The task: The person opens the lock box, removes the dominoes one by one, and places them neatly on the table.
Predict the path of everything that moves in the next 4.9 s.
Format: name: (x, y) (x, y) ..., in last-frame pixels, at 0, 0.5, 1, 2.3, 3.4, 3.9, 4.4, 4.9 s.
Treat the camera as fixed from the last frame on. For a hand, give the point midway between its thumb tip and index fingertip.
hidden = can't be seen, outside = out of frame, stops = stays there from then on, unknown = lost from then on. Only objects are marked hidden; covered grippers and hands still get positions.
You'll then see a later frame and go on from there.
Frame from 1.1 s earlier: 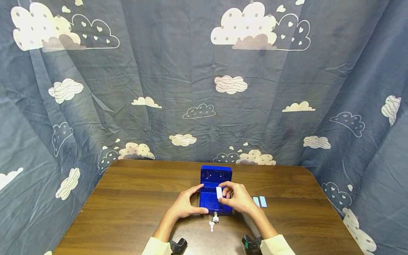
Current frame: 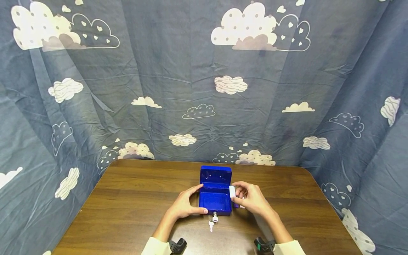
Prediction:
light blue domino: (232, 191) (240, 192) (245, 192) (260, 192) (268, 196) (269, 200) stops
right hand: (237, 192) (245, 192) (250, 192) (264, 191) (272, 195) (273, 198) stops

